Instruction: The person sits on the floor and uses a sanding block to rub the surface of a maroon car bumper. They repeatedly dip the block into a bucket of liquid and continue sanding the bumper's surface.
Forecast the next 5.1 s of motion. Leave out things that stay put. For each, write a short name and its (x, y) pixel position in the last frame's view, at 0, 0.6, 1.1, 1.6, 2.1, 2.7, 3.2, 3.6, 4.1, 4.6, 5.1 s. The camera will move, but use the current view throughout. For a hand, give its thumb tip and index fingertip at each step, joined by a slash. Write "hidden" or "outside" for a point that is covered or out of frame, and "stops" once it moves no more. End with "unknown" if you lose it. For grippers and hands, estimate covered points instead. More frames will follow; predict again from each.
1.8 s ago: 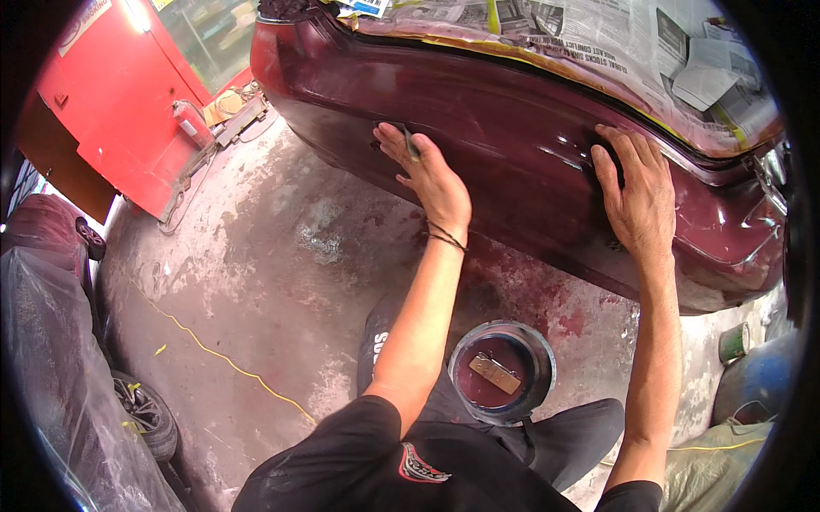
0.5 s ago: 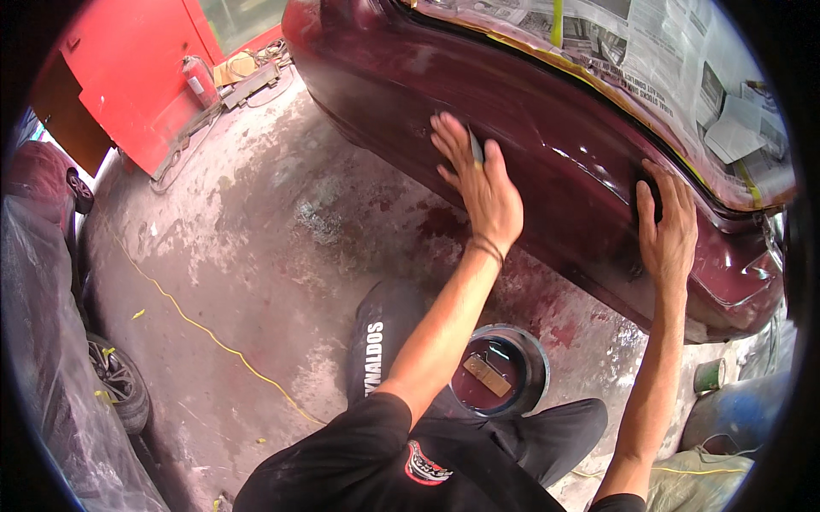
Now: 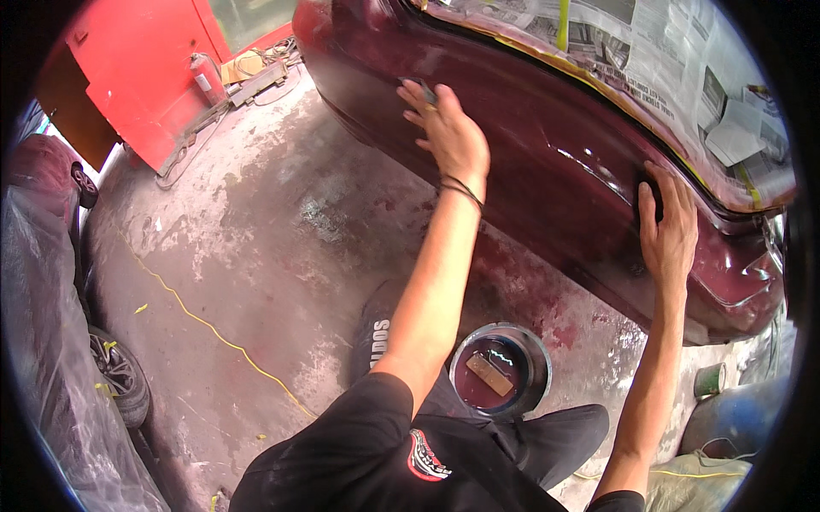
dark gray and yellow sanding pad: (429, 97) (443, 89) (371, 80) (418, 120) (424, 167) (532, 222) (614, 233) hidden hidden hidden hidden
left hand: (449, 85)/(408, 83) (462, 92)/(425, 89) (387, 67)/(350, 55) (439, 148)/(443, 118) (448, 172)/(446, 135) (538, 221)/(497, 186) (614, 258)/(616, 211) (600, 190)/(597, 155) (493, 102)/(481, 75) (495, 375)/(511, 361) (464, 373)/(463, 368)
right hand: (648, 185)/(652, 164) (650, 186)/(653, 165) (661, 193)/(660, 168) (684, 205)/(681, 178) (683, 207)/(684, 182) (655, 193)/(658, 171) (654, 187)/(648, 179) (679, 184)/(655, 171) (690, 180)/(668, 159) (542, 346)/(540, 340) (499, 387)/(510, 376)

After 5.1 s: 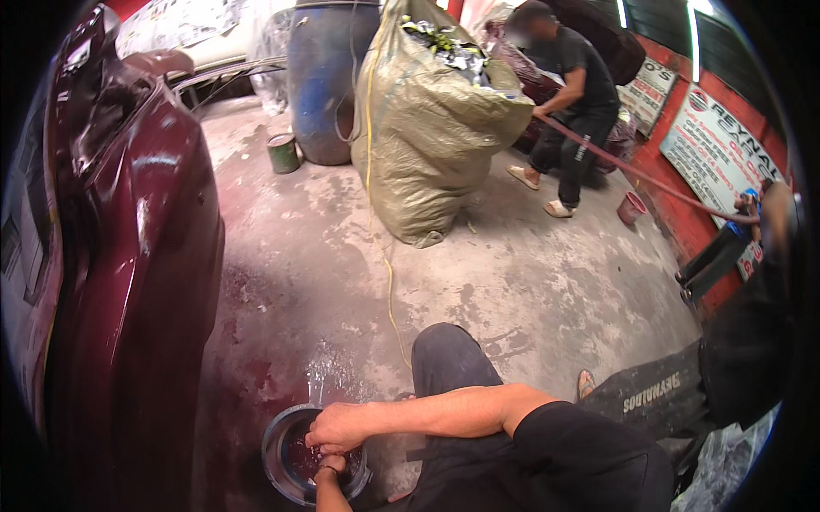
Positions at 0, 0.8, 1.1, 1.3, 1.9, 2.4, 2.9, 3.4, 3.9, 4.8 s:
dark gray and yellow sanding pad: hidden hidden hidden hidden hidden hidden (291, 422) (154, 322) (154, 300) hidden
left hand: (341, 447)/(338, 445) (333, 448)/(330, 448) (331, 451)/(331, 455) (329, 449)/(328, 453) (324, 441)/(323, 445) (278, 445)/(291, 439) (264, 416)/(277, 401) (128, 348)/(115, 310) (133, 366)/(113, 312) (140, 368)/(113, 312)
right hand: (327, 452)/(313, 444) (333, 443)/(317, 432) (331, 447)/(313, 437) (333, 446)/(316, 434) (333, 447)/(317, 432) (306, 447)/(287, 413) (287, 413)/(287, 416) (159, 340)/(160, 295) (144, 302)/(159, 252) (148, 178)/(151, 145)

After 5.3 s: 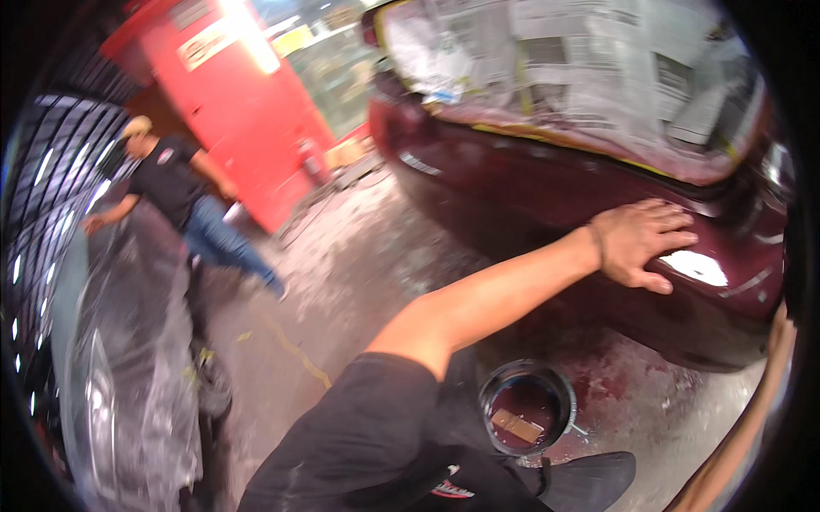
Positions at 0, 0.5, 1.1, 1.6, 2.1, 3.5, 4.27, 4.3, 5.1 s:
dark gray and yellow sanding pad: hidden hidden (759, 278) (783, 254) hidden hidden hidden hidden hidden
left hand: (662, 295)/(690, 238) (664, 292)/(689, 236) (650, 284)/(682, 233) unknown

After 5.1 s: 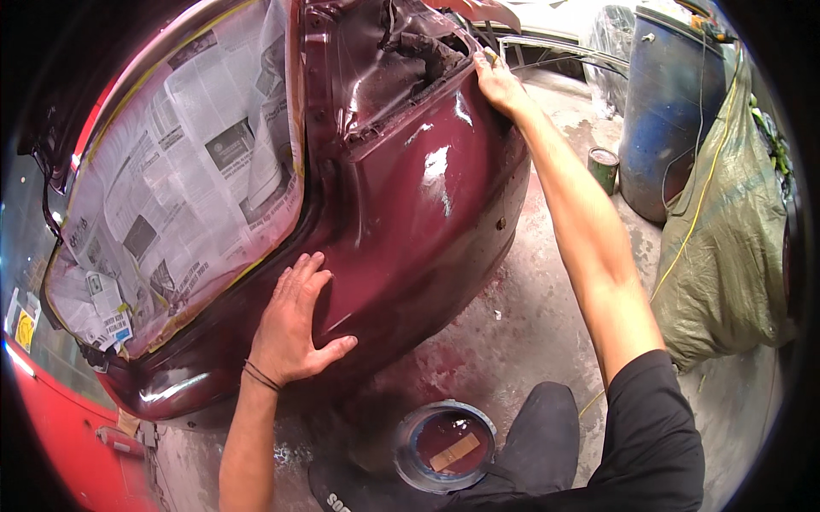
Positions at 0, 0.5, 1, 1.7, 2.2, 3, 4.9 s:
dark gray and yellow sanding pad: (491, 58) hidden hidden (410, 152) hidden hidden (188, 378)
left hand: (348, 339)/(327, 272) (353, 336)/(329, 270) (361, 326)/(334, 262) (357, 290)/(348, 256) (349, 292)/(347, 256) (152, 356)/(160, 354) unknown
right hand: (474, 55)/(482, 51) (468, 90)/(483, 63) (407, 179)/(410, 127) (394, 187)/(413, 132) (386, 240)/(376, 197) (375, 244)/(360, 211) (195, 398)/(185, 367)

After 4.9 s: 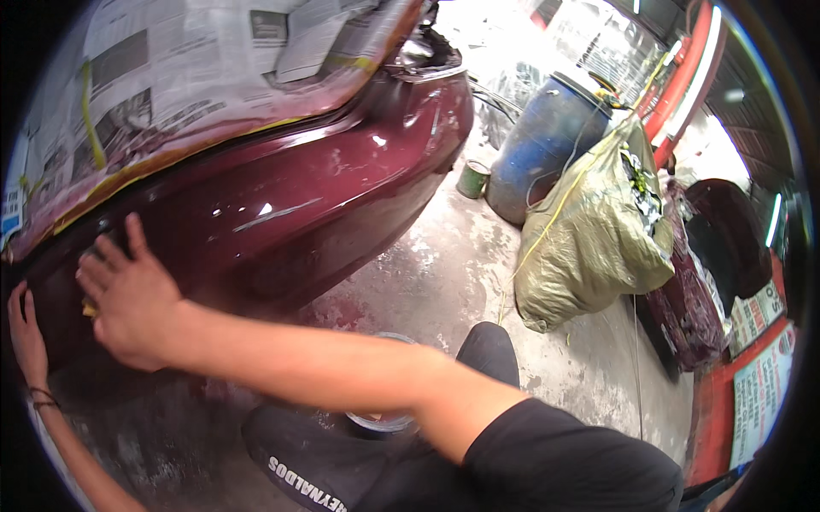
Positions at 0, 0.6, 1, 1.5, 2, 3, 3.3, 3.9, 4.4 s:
dark gray and yellow sanding pad: (97, 292) (145, 294) (377, 165) (355, 180) (378, 180) (371, 169) (373, 164) (225, 194) (108, 157)
right hand: (107, 325)/(93, 277) (170, 321)/(149, 271) (363, 180)/(357, 153) (356, 192)/(350, 159) (376, 187)/(373, 151) (374, 193)/(364, 165) (376, 172)/(371, 158) (246, 233)/(253, 209) (137, 229)/(132, 189)

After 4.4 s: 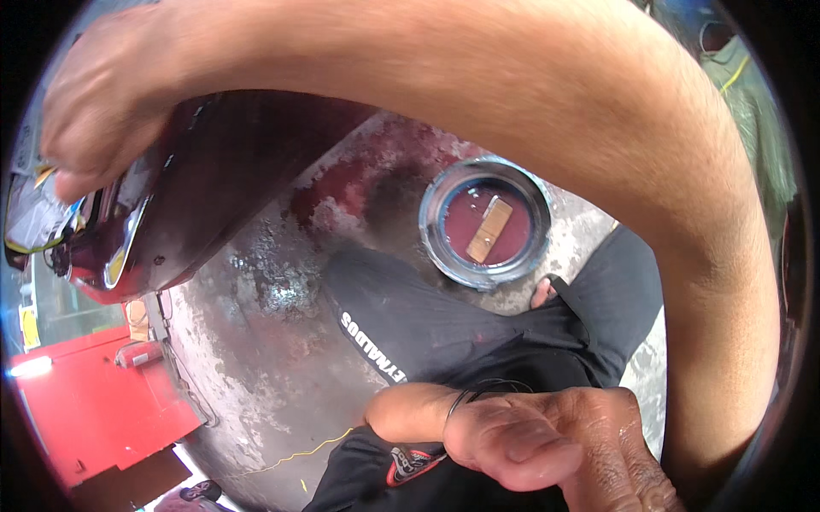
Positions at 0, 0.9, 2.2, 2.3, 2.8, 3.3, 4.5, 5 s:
dark gray and yellow sanding pad: (46, 174) (491, 223) outside outside outside outside hidden hidden
left hand: (534, 494)/outside (511, 267)/(507, 273) outside outside outside stops
right hand: (83, 188)/(91, 147) (488, 233)/(493, 224) outside outside outside outside unknown

